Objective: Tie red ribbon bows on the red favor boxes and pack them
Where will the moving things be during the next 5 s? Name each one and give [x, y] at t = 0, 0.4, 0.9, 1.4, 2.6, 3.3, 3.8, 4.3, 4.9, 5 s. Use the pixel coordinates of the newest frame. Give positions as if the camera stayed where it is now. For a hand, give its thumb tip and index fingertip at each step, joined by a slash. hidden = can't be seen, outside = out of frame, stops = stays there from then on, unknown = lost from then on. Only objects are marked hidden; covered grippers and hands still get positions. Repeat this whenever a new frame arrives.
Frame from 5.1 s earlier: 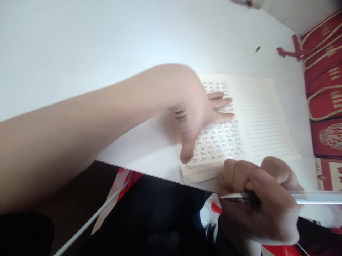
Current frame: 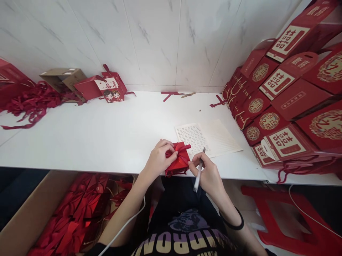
clear pen with black grip: [199, 171] [201, 172] [204, 175] [174, 179] [205, 157] [191, 150] [196, 158] [194, 157] [197, 159] [197, 157]
right hand: [190, 162]/[193, 164] [190, 162]/[195, 165] [193, 165]/[198, 168] [167, 172]/[166, 175] [193, 152]/[191, 150] [183, 143]/[187, 148] [187, 148]/[191, 152] [186, 148]/[188, 151] [186, 154]/[186, 153] [186, 152]/[187, 150]

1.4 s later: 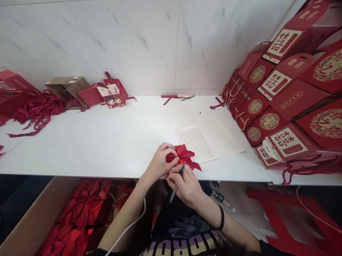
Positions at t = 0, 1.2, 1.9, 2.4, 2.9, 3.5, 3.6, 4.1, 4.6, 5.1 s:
clear pen with black grip: [177, 183] [207, 161] [193, 154] [198, 161] [196, 160] [199, 162] stops
left hand: [177, 158]/[177, 159] [178, 157]/[178, 159] [179, 160]/[179, 161] [178, 159]/[178, 161] [179, 160]/[179, 161] [179, 159]/[179, 161] [179, 159]/[179, 161] [180, 160]/[179, 160] [166, 157]/[166, 159] [168, 155]/[164, 164]
right hand: [169, 177]/[169, 180] [194, 155]/[193, 154] [184, 147]/[188, 151] [189, 151]/[192, 156] [188, 151]/[190, 155] [188, 157]/[188, 156] [188, 155]/[189, 154] [188, 163]/[189, 153] [189, 154]/[192, 150] [189, 153]/[191, 151]

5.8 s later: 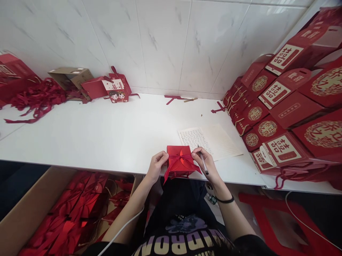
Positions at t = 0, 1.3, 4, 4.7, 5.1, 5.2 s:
clear pen with black grip: [203, 161] [232, 179] [232, 179] [215, 155] stops
left hand: [169, 154]/[165, 163] [184, 168]/[186, 145] unknown
right hand: [192, 153]/[193, 155] [231, 168]/[228, 170] [229, 170]/[228, 170] [199, 148]/[204, 153] [200, 151]/[209, 158] [200, 152]/[208, 158]

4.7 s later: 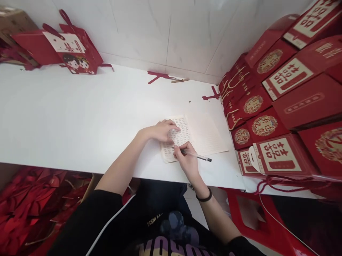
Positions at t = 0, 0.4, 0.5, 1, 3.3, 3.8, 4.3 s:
clear pen with black grip: [193, 155] [193, 157] [192, 157] [193, 156] hidden hidden [197, 172]
red favor box with cartoon couple: [74, 55] [74, 55] [74, 55] [74, 55] [68, 58] [111, 91] [151, 144]
left hand: [173, 143]/[180, 132] [166, 156]/[180, 132] [166, 156]/[180, 132] [166, 156]/[180, 132] [86, 66]/[51, 60] [112, 98]/[95, 79] [134, 149]/[141, 135]
right hand: [175, 146]/[181, 151] [176, 149]/[185, 158] stops

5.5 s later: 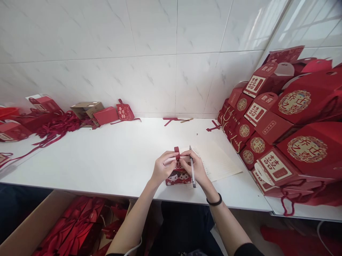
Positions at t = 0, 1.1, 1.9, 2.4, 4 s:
clear pen with black grip: [192, 168] [192, 169] [202, 175] [160, 224] [167, 233]
red favor box with cartoon couple: [178, 171] [177, 171] [149, 159] [153, 163] [133, 175]
left hand: [175, 160]/[179, 155] [172, 168]/[171, 156] [142, 164]/[147, 162] [139, 172]/[150, 168] [125, 184]/[128, 178]
right hand: [181, 158]/[181, 157] [184, 160]/[190, 161] [199, 170]/[198, 164] [148, 207]/[150, 204] [153, 217]/[155, 228]

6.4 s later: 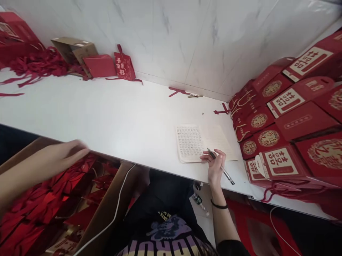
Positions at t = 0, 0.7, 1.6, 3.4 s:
clear pen with black grip: [221, 166] [211, 157] [211, 157] hidden
left hand: [89, 154]/[87, 154] [187, 153]/[198, 139] [186, 152]/[200, 139] [128, 96]/[127, 92]
right hand: [220, 154]/[214, 151] [195, 147]/[200, 156] [194, 151]/[200, 160] unknown

